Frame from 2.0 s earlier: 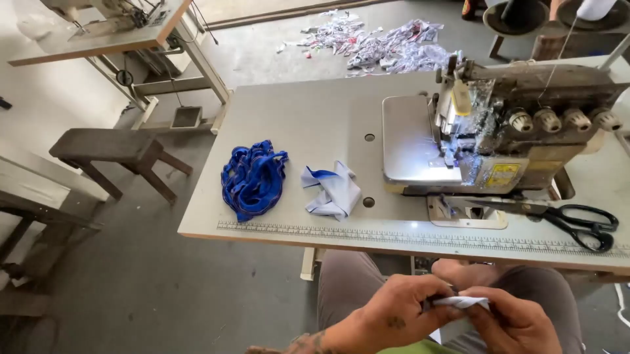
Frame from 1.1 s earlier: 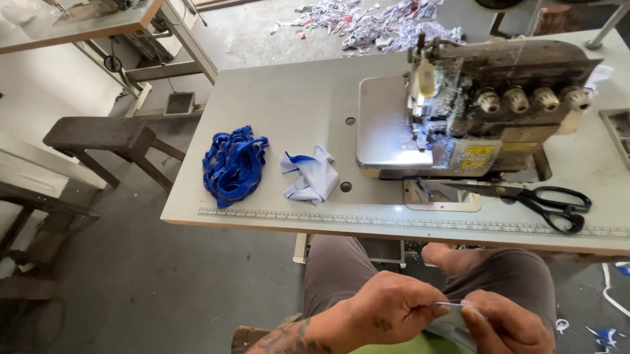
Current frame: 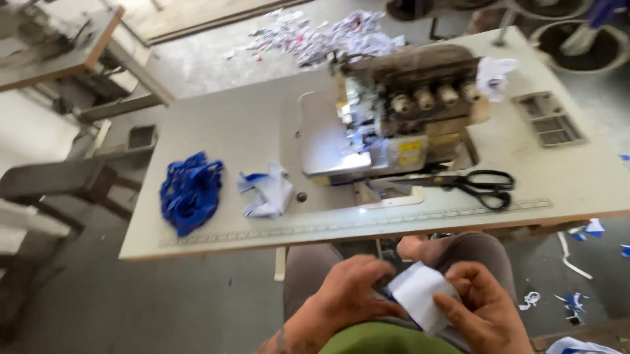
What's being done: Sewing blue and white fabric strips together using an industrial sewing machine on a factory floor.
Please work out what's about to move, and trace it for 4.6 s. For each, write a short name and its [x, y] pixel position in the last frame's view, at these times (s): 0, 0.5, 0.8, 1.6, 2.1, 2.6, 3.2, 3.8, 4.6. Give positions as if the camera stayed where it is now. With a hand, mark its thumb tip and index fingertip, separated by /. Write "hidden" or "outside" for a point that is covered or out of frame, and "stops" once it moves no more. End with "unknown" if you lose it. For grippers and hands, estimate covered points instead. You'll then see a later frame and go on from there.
blue and white fabric band: [420, 294] [380, 301] [389, 282] [381, 279] [348, 295] [366, 291] [408, 284] [415, 287] [407, 287]
left hand: [402, 315]/[390, 279] [369, 306]/[366, 296] [369, 295]/[377, 291] [367, 296]/[365, 289] [348, 294]/[358, 293] [375, 298]/[353, 301] [423, 300]/[395, 289] [425, 264]/[418, 281] [418, 262]/[412, 275]
right hand: [442, 299]/[450, 282] [408, 293]/[402, 306] [422, 263]/[412, 277] [403, 284]/[407, 283] [368, 297]/[365, 292] [381, 301]/[379, 303] [418, 297]/[413, 293] [427, 311]/[450, 267] [425, 291]/[427, 302]

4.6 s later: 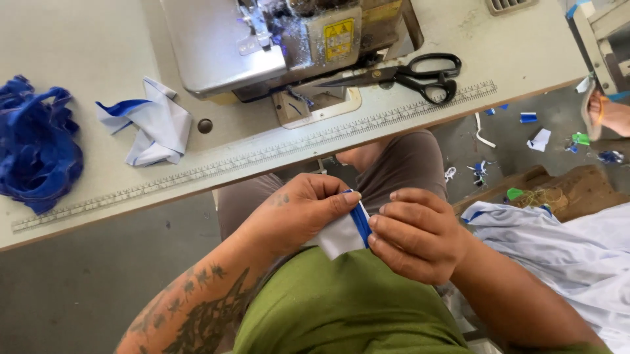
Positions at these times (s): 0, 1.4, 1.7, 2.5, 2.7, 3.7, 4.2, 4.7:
blue and white fabric band: [348, 230] [285, 223] [315, 210] [322, 195] [324, 189] [303, 149] [248, 92] [252, 79]
left hand: [358, 196]/[353, 211] [249, 206]/[243, 207] [274, 229]/[267, 225] [325, 242]/[300, 144] [345, 210]/[327, 138] [246, 145]/[242, 155] [228, 25]/[218, 31] [242, 14]/[234, 12]
right hand: [369, 237]/[371, 245] [327, 206]/[328, 194] [325, 234]/[326, 159] [328, 209]/[365, 200] [356, 208]/[389, 197] [369, 143]/[363, 138] [296, 123]/[294, 125] [286, 119]/[282, 127]

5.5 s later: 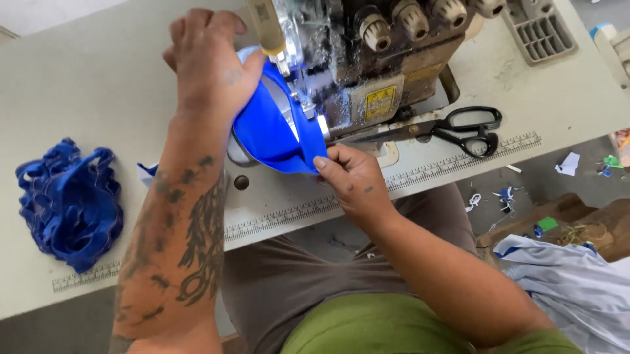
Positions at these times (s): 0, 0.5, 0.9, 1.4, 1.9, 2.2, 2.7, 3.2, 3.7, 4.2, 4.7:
blue and white fabric band: [279, 123] [308, 168] [318, 179] [321, 180] [320, 178] [311, 154] [285, 131] [305, 165] [313, 167] [316, 164] [311, 152]
left hand: [262, 54]/[240, 30] [322, 243]/[304, 242] [324, 254]/[315, 252] [331, 252]/[327, 269] [285, 165]/[316, 148] [269, 149]/[293, 139] [276, 192]/[284, 170] [322, 234]/[308, 252] [334, 250]/[327, 250] [335, 252]/[333, 249] [268, 149]/[285, 149]
right hand: [317, 160]/[318, 176] [330, 180]/[323, 168] [355, 261]/[354, 192] [361, 292]/[341, 219] [363, 272]/[335, 245] [354, 233]/[325, 219] [342, 165]/[319, 155] [342, 216]/[343, 177] [354, 250]/[343, 184] [354, 271]/[330, 234] [344, 244]/[324, 217]

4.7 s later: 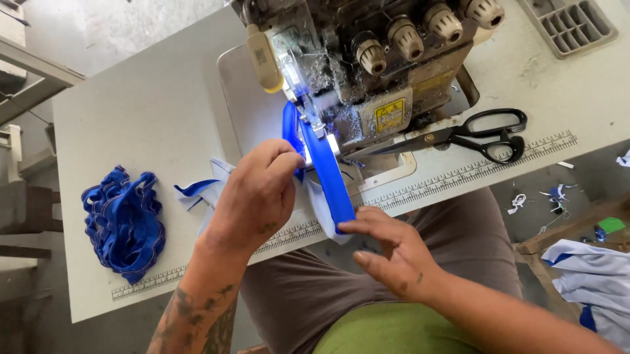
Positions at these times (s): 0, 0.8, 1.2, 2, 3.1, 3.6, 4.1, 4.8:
blue and white fabric band: [321, 169] [294, 170] [261, 157] [268, 166] [312, 157] [301, 145] [330, 182] [310, 139]
left hand: [281, 169]/[296, 168] [244, 214]/[254, 217] [220, 182]/[210, 179] [247, 180]/[229, 183] [287, 153]/[286, 155] [292, 199]/[282, 203] [282, 185]/[299, 179] [299, 180]/[298, 177]
right hand: [357, 257]/[338, 230] [356, 176]/[320, 164] [326, 178]/[307, 178] [295, 207]/[316, 202] [340, 211]/[331, 201] [337, 156]/[319, 155] [357, 243]/[347, 232] [337, 198]/[322, 186]

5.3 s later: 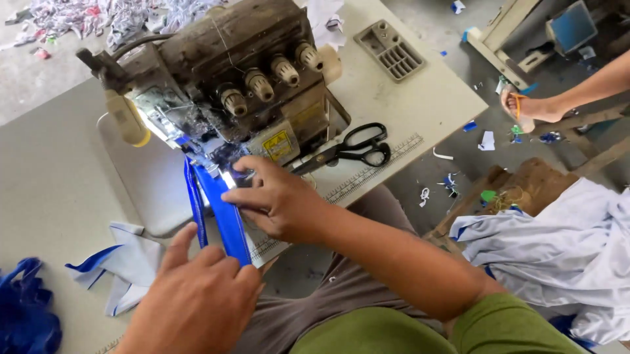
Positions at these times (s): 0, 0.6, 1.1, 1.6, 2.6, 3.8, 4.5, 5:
blue and white fabric band: [219, 208] [228, 209] [221, 188] [220, 190] [226, 203] [247, 233] [214, 184] [232, 217]
left hand: [253, 287]/[241, 304] [219, 209]/[208, 215] [197, 164]/[183, 147] [179, 139]/[175, 135] [191, 155]/[182, 153] [181, 154]/[185, 153] [145, 123]/[154, 108] [191, 158]/[185, 149]
right hand: [244, 212]/[227, 196] [261, 272]/[266, 273] [249, 229]/[240, 234] [251, 224]/[245, 231] [257, 265]/[265, 264] [291, 311]/[273, 313] [244, 236]/[245, 251] [262, 288]/[270, 298]

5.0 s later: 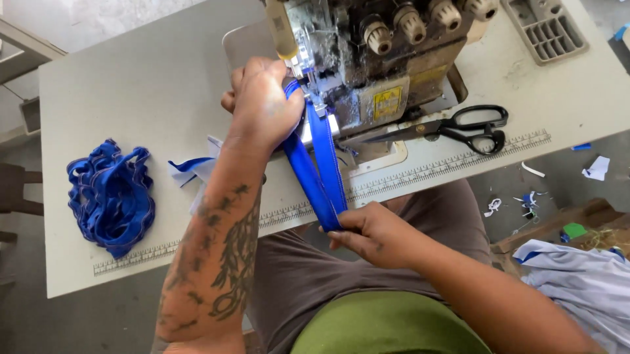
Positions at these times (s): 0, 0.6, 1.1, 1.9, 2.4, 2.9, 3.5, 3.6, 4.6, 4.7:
blue and white fabric band: [317, 162] [335, 185] [323, 151] [328, 164] [333, 180] [323, 157] [294, 140] [294, 144] [318, 163] [315, 150]
left hand: [293, 94]/[288, 85] [286, 94]/[293, 92] [264, 69]/[287, 60] [289, 93]/[294, 85] [288, 89]/[293, 90] [260, 75]/[284, 57] [258, 60]/[238, 57] [283, 86]/[263, 61] [261, 80]/[279, 52] [260, 64]/[284, 47]
right hand: [329, 237]/[333, 248] [356, 283]/[340, 283] [339, 226]/[335, 240] [334, 240]/[326, 237] [353, 277]/[338, 273] [338, 242]/[324, 240] [319, 195]/[311, 201] [321, 208]/[310, 209] [340, 243]/[327, 242] [334, 227]/[322, 228]

